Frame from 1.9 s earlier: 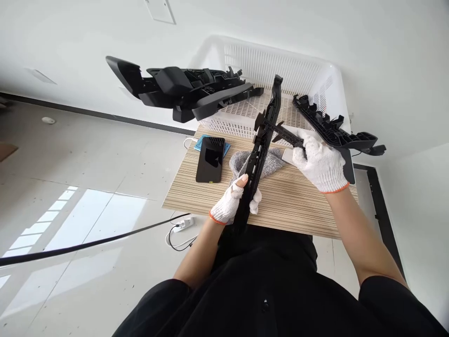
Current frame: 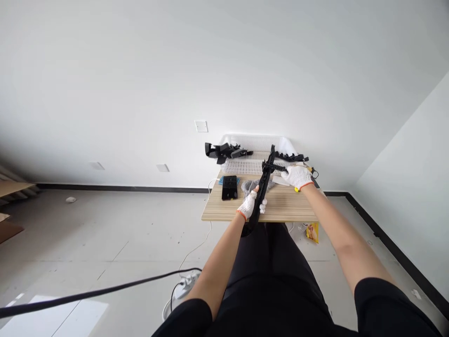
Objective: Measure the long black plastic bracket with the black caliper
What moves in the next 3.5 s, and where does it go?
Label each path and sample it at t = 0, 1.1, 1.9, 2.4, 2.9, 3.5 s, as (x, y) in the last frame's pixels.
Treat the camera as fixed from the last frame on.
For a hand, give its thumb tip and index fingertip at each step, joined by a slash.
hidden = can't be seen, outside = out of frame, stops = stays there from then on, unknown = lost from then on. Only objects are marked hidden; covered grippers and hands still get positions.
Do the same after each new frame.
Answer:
long black plastic bracket: (263, 187) (261, 182) (267, 184) (275, 185) (266, 185) (257, 186)
black caliper: (279, 168) (276, 170) (283, 174) (295, 179) (273, 174) (272, 180)
left hand: (259, 180)/(264, 195) (256, 183)/(262, 194) (261, 183)/(272, 192) (269, 185)/(276, 197) unknown
right hand: (284, 170)/(289, 171) (276, 174)/(286, 176) (283, 178)/(291, 183) (295, 183)/(302, 186) (273, 177)/(273, 180) (273, 182)/(277, 185)

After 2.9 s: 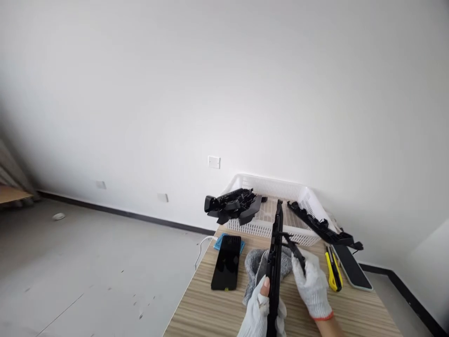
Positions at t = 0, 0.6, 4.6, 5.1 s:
long black plastic bracket: (286, 282) (270, 275) hidden outside
right hand: (295, 258)/(292, 258) (294, 262)/(298, 266) unknown

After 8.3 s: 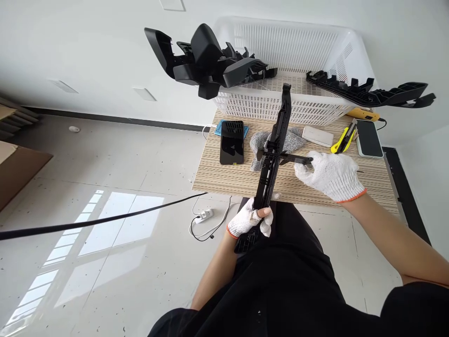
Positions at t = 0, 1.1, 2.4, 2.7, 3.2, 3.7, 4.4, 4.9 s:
black caliper: (293, 159) (294, 159) (293, 160) (294, 160) (289, 167) (284, 178) (281, 183) (281, 182)
left hand: (272, 209)/(280, 192) (274, 208)/(281, 194) (275, 209)/(283, 198) (274, 209)/(283, 199) (274, 208)/(282, 200) (274, 208)/(282, 196) (273, 207)/(275, 218) (268, 207)/(272, 219)
right hand: (300, 162)/(314, 168) (306, 164)/(318, 170) (305, 165)/(318, 172) (304, 164)/(316, 172) (300, 170)/(312, 176) (295, 179)/(307, 183) (299, 190)/(293, 193) unknown

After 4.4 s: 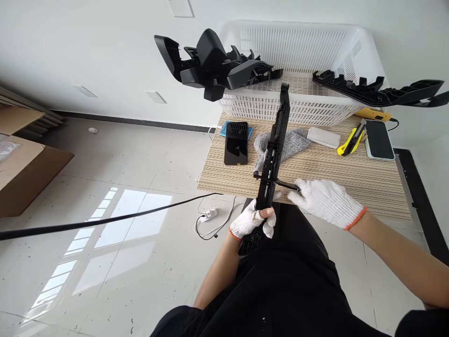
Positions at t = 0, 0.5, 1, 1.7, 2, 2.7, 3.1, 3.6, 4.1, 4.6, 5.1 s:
black caliper: (284, 184) (284, 184) (284, 183) (281, 189) (282, 188) (287, 179) (288, 177) (289, 178) (287, 177) (284, 182) (320, 155)
left hand: (275, 209)/(277, 220) (270, 208)/(274, 220) (270, 207)/(274, 224) (268, 206)/(273, 222) (268, 206)/(274, 221) (270, 206)/(281, 215) (278, 205)/(285, 205) (281, 206)/(284, 197) (271, 206)/(278, 187) stops

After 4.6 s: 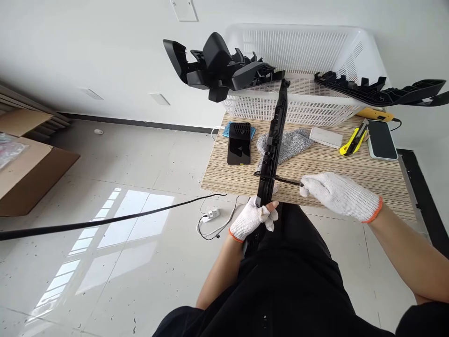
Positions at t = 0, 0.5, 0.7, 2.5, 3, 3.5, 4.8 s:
long black plastic bracket: (270, 163) (272, 160) (273, 171) (276, 168) (276, 168) (277, 171) (276, 166)
black caliper: (286, 181) (322, 154) (295, 168) hidden hidden hidden (385, 156)
left hand: (281, 201)/(278, 187) (280, 199)/(279, 184) (283, 200)/(279, 186) (285, 200)/(284, 208) (285, 202)/(284, 205) (286, 201)/(283, 208) (285, 202)/(279, 186)
right hand: (302, 184)/(313, 197) (312, 173)/(297, 182) (299, 172)/(298, 186) unknown

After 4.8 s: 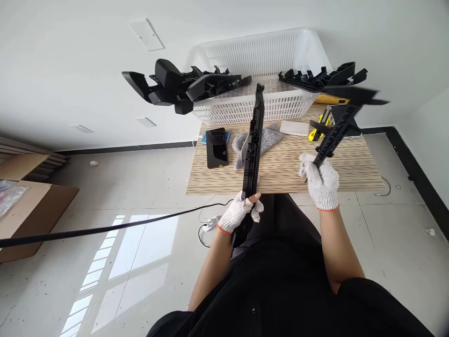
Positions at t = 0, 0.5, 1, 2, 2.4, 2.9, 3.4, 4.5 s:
long black plastic bracket: (252, 162) (252, 162) (252, 161) (253, 161) (252, 161) (253, 161) (252, 162) (254, 171)
black caliper: (335, 133) (335, 143) (344, 160) (337, 131) (319, 137) (313, 139) (302, 141) (283, 149)
left hand: (262, 192)/(261, 180) (261, 192)/(260, 180) (262, 192)/(260, 180) (263, 192)/(267, 193) (263, 192)/(266, 184) (262, 192)/(264, 182) (263, 192)/(264, 182) (260, 189)/(262, 174)
right hand: (309, 162)/(300, 158) (305, 162)/(299, 156) (313, 155)/(305, 157) (328, 128)/(307, 145) (342, 121)/(305, 148) (340, 121)/(299, 142) (305, 127)/(305, 138) (272, 139)/(266, 131)

